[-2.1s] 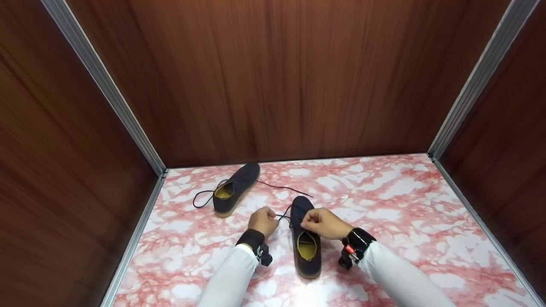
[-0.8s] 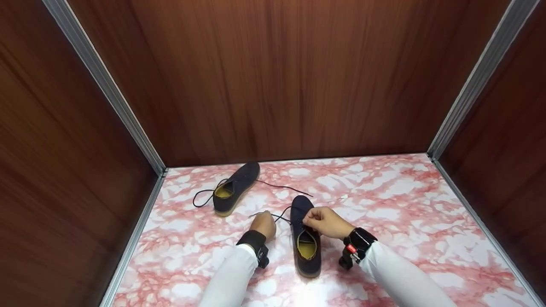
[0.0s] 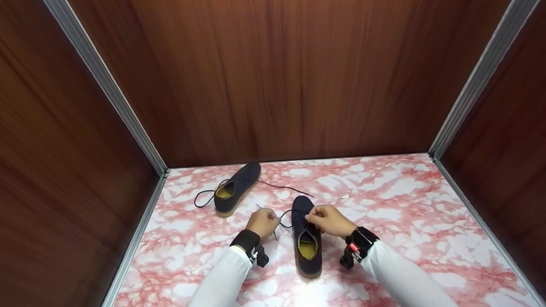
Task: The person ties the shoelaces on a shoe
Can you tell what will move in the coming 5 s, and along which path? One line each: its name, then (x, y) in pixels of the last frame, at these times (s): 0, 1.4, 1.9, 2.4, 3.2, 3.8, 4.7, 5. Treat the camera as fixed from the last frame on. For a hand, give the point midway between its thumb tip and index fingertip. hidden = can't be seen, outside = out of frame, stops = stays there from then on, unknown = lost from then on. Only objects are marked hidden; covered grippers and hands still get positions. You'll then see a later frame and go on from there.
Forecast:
dark shoelace: (294, 220) (306, 221) (307, 222) (310, 223) (309, 226) (307, 225) (305, 230) (306, 230)
left hand: (281, 219) (300, 222) (303, 226) (308, 220) (307, 221) (303, 221) stops
right hand: (313, 218) (319, 209) (318, 208) (319, 208) (323, 201) (326, 216) (314, 236) (318, 233)

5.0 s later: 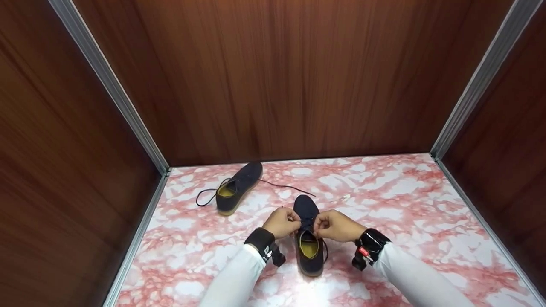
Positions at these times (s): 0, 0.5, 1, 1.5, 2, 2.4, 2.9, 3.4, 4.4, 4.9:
left hand: (304, 221) (305, 221) (305, 223) (306, 222) (307, 219) (308, 218) (307, 219) (308, 224) (308, 230) (310, 232)
right hand: (320, 232) (321, 231) (322, 231) (322, 226) (318, 220) (315, 219) (312, 220) (315, 220) stops

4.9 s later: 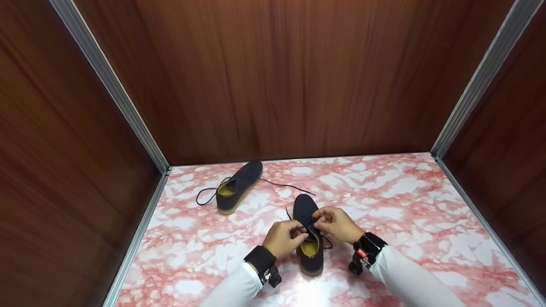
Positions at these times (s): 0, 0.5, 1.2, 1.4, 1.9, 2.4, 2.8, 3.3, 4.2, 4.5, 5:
left hand: (310, 231) (310, 233) (303, 218) (308, 218) (311, 220) (312, 220) (313, 220) (310, 218) (296, 214) stops
right hand: (318, 219) (313, 218) (314, 219) (313, 219) (316, 218) (323, 222) (322, 227) (320, 228) (330, 213) stops

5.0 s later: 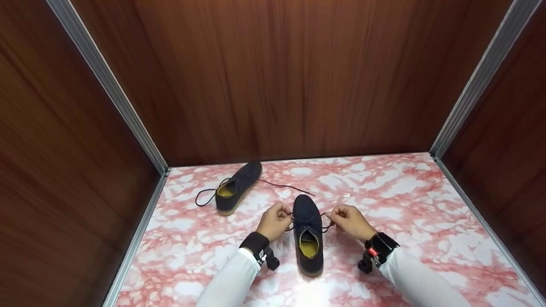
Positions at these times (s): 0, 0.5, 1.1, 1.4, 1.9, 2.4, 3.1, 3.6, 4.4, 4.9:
left hand: (295, 213) (300, 219) (291, 221) (288, 221) (287, 222) (285, 224) (286, 227) (288, 230) (286, 219) (296, 232)
right hand: (333, 215) (334, 218) (341, 218) (344, 218) (348, 216) (350, 215) (349, 219) (347, 221) (342, 221) (326, 236)

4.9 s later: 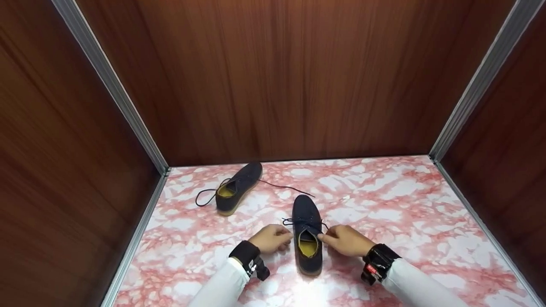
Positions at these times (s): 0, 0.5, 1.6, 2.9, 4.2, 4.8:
navy shoe with yellow lining: (307, 235) (308, 235) (307, 235) (328, 195) stops
left hand: (296, 233) (305, 235) (306, 235) (333, 206) (332, 203) (320, 200)
right hand: (326, 237) (321, 243) (320, 243) (344, 201) (343, 194) (342, 192)

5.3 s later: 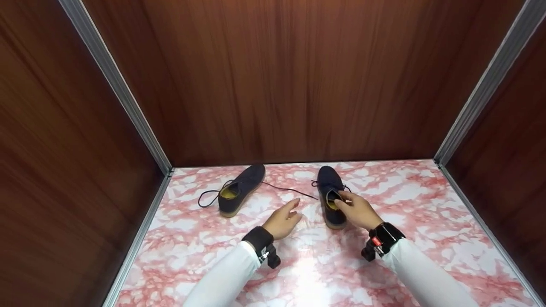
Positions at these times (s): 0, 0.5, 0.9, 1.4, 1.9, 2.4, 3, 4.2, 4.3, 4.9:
navy shoe with yellow lining: (241, 190) (241, 190) (241, 190) (241, 190) (239, 189) (241, 190) (250, 201) (272, 222) (277, 223) (290, 232)
left hand: (305, 203) (277, 196) (249, 188) (227, 182) (223, 186) (229, 190) (246, 208) (272, 233) (276, 234) (289, 243)
right hand: (341, 193) (323, 195) (306, 196) (291, 198) (285, 197) (283, 201) (272, 203) (289, 220) (293, 221) (307, 229)

